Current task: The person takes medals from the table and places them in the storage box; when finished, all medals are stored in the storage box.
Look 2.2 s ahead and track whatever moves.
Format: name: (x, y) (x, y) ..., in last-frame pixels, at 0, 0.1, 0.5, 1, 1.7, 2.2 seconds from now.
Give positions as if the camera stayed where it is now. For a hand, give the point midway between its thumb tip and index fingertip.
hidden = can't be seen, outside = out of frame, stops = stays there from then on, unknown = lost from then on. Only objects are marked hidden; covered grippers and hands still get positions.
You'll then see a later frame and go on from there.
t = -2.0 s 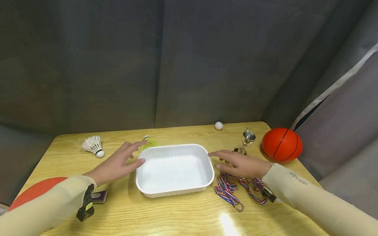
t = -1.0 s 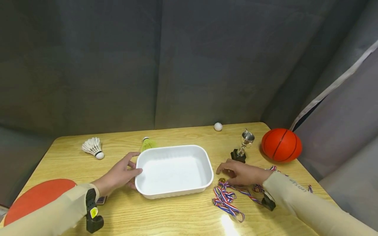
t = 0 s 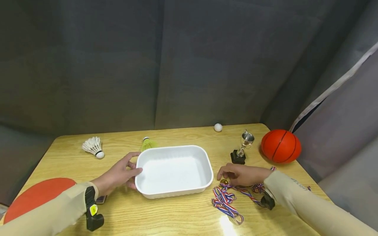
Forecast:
gold medal with striped ribbon: (224, 182) (225, 182) (224, 184) (225, 175) (224, 156) (228, 132)
right hand: (228, 181) (229, 182) (230, 185) (229, 175) (229, 153) (234, 130)

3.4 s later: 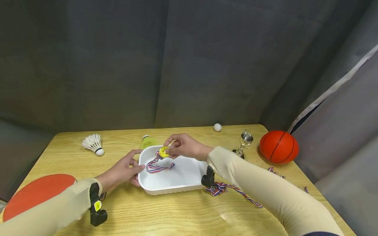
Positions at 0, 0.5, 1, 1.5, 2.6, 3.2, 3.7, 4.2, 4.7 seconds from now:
gold medal with striped ribbon: (165, 152) (153, 172) stops
silver medal with striped ribbon: (214, 189) (214, 189) (214, 189) (214, 189) (214, 189) (216, 188) (218, 189) (220, 189) (223, 178)
right hand: (172, 149) (161, 168) (161, 171) (161, 167) (220, 173) (218, 187) (219, 190) (224, 184) (230, 173)

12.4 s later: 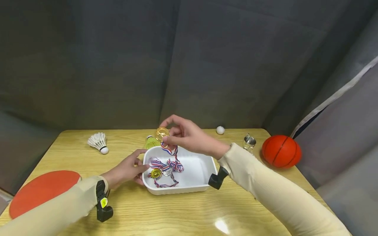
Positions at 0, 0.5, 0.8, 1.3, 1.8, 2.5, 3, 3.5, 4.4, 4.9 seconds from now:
bronze medal with striped ribbon: (162, 134) (178, 156) (177, 168) stops
right hand: (169, 135) (183, 155) (183, 165) (183, 168) (183, 167) (196, 157) (237, 165) unknown

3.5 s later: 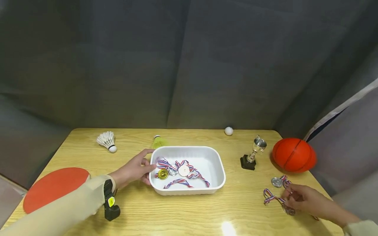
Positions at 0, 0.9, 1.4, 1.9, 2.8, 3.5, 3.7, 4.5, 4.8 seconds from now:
silver medal with striped ribbon: (289, 210) (292, 214) (291, 207) (297, 194) (308, 168) (305, 164) (316, 155) (331, 134) (325, 108)
silver medal with striped ribbon: (277, 182) (277, 182) (277, 182) (277, 182) (281, 193) (279, 193) (280, 192) (278, 213) (278, 213)

